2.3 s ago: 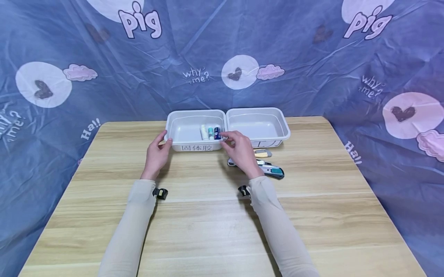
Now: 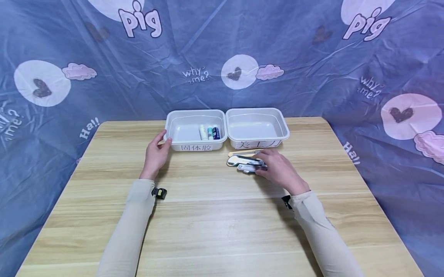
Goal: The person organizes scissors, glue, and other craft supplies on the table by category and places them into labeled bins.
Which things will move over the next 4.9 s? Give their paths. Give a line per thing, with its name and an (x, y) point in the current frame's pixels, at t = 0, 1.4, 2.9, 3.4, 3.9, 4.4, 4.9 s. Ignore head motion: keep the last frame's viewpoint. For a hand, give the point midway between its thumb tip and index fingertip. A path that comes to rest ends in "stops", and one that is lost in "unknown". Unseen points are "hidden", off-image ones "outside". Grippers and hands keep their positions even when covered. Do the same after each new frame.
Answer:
teal and black utility knife with silver tip: (254, 168) (255, 167) (253, 149) (256, 139) (261, 137) stops
right hand: (259, 166) (263, 169) (262, 151) (264, 142) (270, 138) stops

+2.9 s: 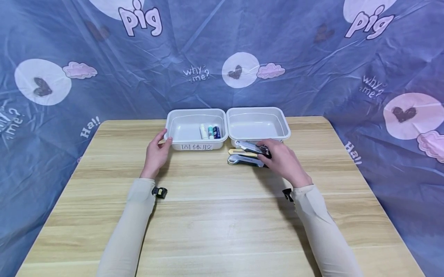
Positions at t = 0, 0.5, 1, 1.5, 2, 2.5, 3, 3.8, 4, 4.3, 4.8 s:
teal and black utility knife with silver tip: (254, 148) (257, 139) (261, 136) (261, 136) (262, 134) (263, 133) (257, 133) stops
right hand: (263, 151) (265, 141) (270, 138) (270, 139) (270, 137) (269, 136) (271, 136) (259, 147) (258, 152) (257, 157) (258, 161)

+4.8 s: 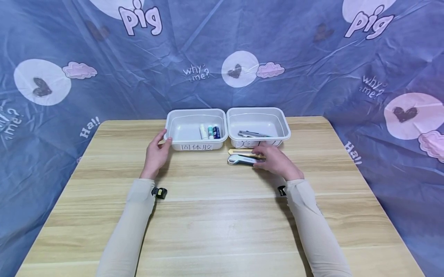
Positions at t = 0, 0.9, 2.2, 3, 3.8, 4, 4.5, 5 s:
white and black utility knife: (249, 161) (249, 161) (249, 157) (251, 155) (257, 146) (259, 144) (263, 139) (267, 137)
right hand: (258, 161) (256, 164) (256, 160) (260, 155) (267, 149) (269, 146) (276, 142) (280, 139)

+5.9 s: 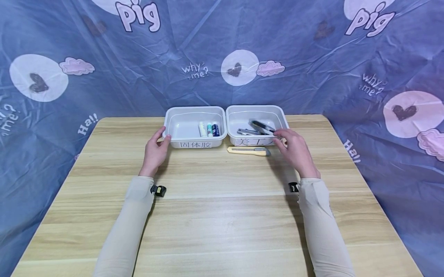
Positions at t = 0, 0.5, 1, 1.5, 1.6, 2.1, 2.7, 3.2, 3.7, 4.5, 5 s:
yellow utility knife: (248, 151) (248, 151) (248, 151) (248, 151) (248, 151) (248, 151) (247, 151) (247, 152) (246, 153) (243, 146) (246, 141)
right hand: (279, 137) (279, 136) (275, 140) (266, 148) (266, 149) (264, 151) (261, 155) (260, 157) (261, 156) (261, 150) (264, 145)

